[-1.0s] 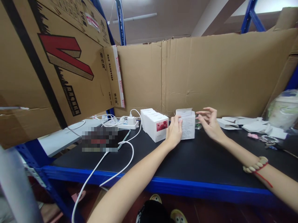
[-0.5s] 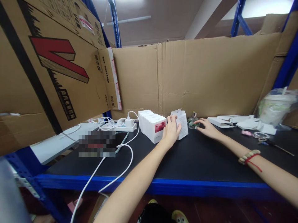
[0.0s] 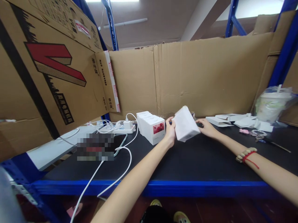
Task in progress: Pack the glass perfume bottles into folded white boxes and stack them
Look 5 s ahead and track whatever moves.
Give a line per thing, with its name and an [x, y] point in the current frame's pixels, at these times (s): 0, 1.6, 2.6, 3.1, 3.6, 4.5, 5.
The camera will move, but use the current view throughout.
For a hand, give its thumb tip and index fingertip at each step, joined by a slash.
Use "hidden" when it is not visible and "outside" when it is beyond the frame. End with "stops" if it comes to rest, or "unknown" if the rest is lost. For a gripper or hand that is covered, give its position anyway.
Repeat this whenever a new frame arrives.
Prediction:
white folding perfume box: [186, 124] [183, 130] [183, 131] [183, 130] [180, 129] [187, 132] [188, 129]
glass perfume bottle with gold nozzle: hidden [193, 122] [195, 121] [195, 121] [202, 122] [205, 121] [205, 121]
gold bottle cap: [193, 114] [193, 114] [193, 114] [194, 114] [201, 115] [205, 115] [205, 115]
glass perfume bottle with silver cap: hidden [190, 123] [191, 123] [192, 122] [197, 123] [200, 122] [199, 124]
left hand: [175, 120]/[177, 119] [170, 126]/[181, 126] [170, 127]/[180, 126] [170, 126]/[180, 125] [168, 126]/[178, 126] [173, 125]/[174, 128] unknown
right hand: [195, 127]/[191, 125] [188, 129]/[183, 126] [193, 121]/[195, 116] [191, 126]/[195, 120] [197, 124]/[201, 122] [196, 118]/[204, 110] [203, 118]/[204, 111]

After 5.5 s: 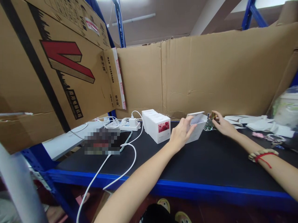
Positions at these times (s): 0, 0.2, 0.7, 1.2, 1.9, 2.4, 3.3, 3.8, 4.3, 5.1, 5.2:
white folding perfume box: [196, 128] [194, 128] [191, 127] [193, 127] [196, 128] [195, 128] [194, 121] [208, 130] [201, 127] [193, 126] [194, 125]
glass perfume bottle with gold nozzle: [214, 123] [216, 123] [218, 123] [193, 119] [200, 117] [199, 117] [199, 118] [202, 117] [204, 116] [198, 119] [196, 119]
gold bottle cap: [213, 115] [216, 116] [222, 115] [203, 119] [206, 111] [201, 110] [203, 111] [212, 110] [208, 109] [201, 107] [204, 106]
left hand: [195, 126]/[194, 118] [193, 125]/[190, 118] [192, 126]/[183, 116] [189, 125]/[182, 116] [191, 127]/[186, 116] [191, 127]/[188, 116] [195, 130]/[190, 115] [218, 152]/[202, 118] [205, 140]/[199, 124] [196, 134]/[191, 126] [195, 134]/[191, 125]
right hand: [212, 120]/[210, 113] [211, 122]/[212, 113] [216, 119]/[219, 111] [199, 122]/[198, 123] [203, 119]/[203, 110] [198, 116]/[199, 108] [202, 113]/[206, 109] [212, 110]/[212, 110] [207, 108]/[209, 107] [201, 109]/[199, 104] [203, 108]/[201, 103]

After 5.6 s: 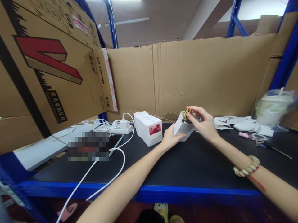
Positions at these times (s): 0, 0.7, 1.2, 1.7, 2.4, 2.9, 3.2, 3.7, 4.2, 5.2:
glass perfume bottle with gold nozzle: [186, 121] hidden hidden hidden hidden [177, 131] [178, 131] [178, 132] [179, 131] [180, 129]
gold bottle cap: [187, 114] [184, 116] [186, 115] [185, 118] [179, 130] [193, 120] [195, 129] [193, 135] stops
left hand: [186, 135]/[181, 126] [186, 135]/[182, 127] [187, 135]/[182, 128] [186, 135]/[181, 127] [182, 138]/[180, 129] stops
right hand: [187, 114]/[185, 110] [183, 120]/[186, 115] [184, 118]/[188, 118] [180, 124]/[183, 121] [179, 130]/[177, 131] [195, 115]/[190, 120] [192, 124]/[195, 127] [194, 119]/[193, 120] [178, 137]/[174, 131] [182, 131]/[180, 130]

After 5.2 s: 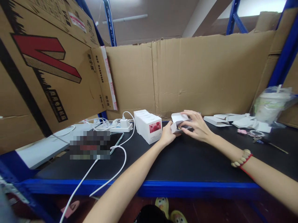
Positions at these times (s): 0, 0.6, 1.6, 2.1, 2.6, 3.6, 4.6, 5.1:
white folding perfume box: [179, 123] [179, 124] [182, 131] [178, 124] stops
gold bottle cap: [193, 132] [193, 132] [193, 122] [194, 119] [187, 119] [194, 117] [197, 134] [197, 134]
left hand: [180, 135]/[178, 126] [180, 133]/[176, 124] [178, 137]/[176, 130] [182, 130]/[172, 116] [184, 123]/[185, 123] [181, 120]/[181, 121] [181, 121]/[182, 119] [178, 126]/[171, 114]
right hand: [181, 128]/[179, 127] [188, 122]/[183, 122] [188, 117]/[189, 123] [194, 114]/[192, 120] [187, 114]/[184, 121] [191, 110]/[190, 120] [184, 121]/[179, 121] [186, 117]/[184, 113]

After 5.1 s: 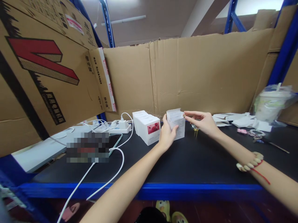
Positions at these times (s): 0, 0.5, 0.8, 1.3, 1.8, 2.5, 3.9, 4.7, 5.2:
gold bottle cap: [196, 133] [196, 133] [196, 133] [196, 133] [196, 133] [196, 133] [195, 132] [184, 119] [178, 121]
left hand: [177, 126]/[169, 115] [178, 128]/[176, 119] [177, 129]/[175, 121] [178, 129]/[176, 123] [179, 132]/[179, 125] [179, 132]/[179, 125] [175, 128]/[174, 124] [180, 129]/[178, 119] [181, 127]/[177, 116]
right hand: [184, 117]/[182, 114] [185, 117]/[184, 118] [184, 122]/[182, 122] [183, 124]/[179, 124] [181, 127]/[180, 127] [182, 129]/[180, 128] [192, 127]/[191, 127] [184, 119]/[180, 117] [181, 122]/[177, 121]

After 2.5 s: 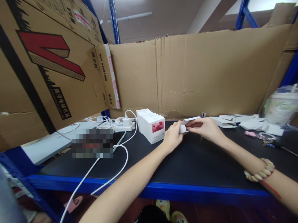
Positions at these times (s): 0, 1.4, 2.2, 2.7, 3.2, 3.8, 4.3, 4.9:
gold bottle cap: [201, 137] [200, 132] [191, 119] [184, 120] [183, 119] hidden hidden hidden
left hand: [184, 132]/[184, 125] [180, 128]/[179, 124] [185, 129]/[183, 118] [186, 127]/[182, 116] [184, 126]/[175, 114] [175, 121]/[174, 113] [180, 123]/[178, 114] [180, 126]/[181, 118]
right hand: [188, 129]/[186, 128] [197, 127]/[196, 128] [191, 119]/[187, 117] [187, 122]/[182, 120] [187, 123]/[181, 120] [192, 119]/[184, 116] [191, 120]/[183, 116] [192, 119]/[188, 116]

